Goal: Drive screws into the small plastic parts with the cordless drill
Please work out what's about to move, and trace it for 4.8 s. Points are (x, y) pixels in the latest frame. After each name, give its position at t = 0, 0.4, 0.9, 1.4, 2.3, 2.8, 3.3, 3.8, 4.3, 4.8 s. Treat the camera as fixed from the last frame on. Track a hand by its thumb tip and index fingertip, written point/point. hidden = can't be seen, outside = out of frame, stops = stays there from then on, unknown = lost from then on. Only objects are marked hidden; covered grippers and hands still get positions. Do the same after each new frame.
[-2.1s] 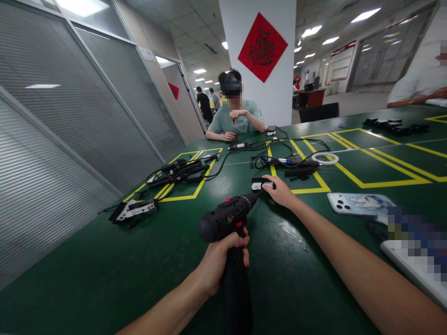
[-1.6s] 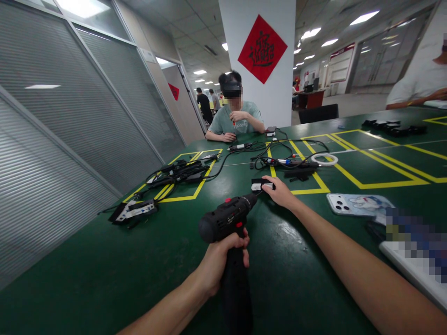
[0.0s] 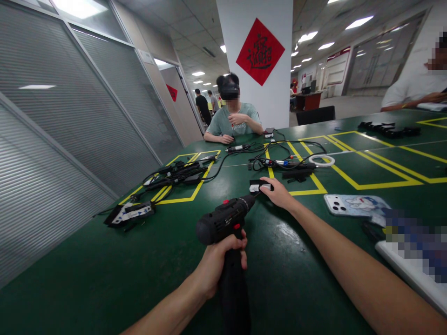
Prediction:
black cordless drill: (228, 236) (228, 237) (229, 237) (228, 237) (229, 237) (227, 239) (248, 261) (271, 287) stops
right hand: (263, 187)/(260, 179) (263, 187)/(260, 179) (263, 187)/(260, 179) (263, 187)/(260, 179) (263, 188)/(261, 179) (262, 189)/(260, 178) (270, 184)/(264, 176) stops

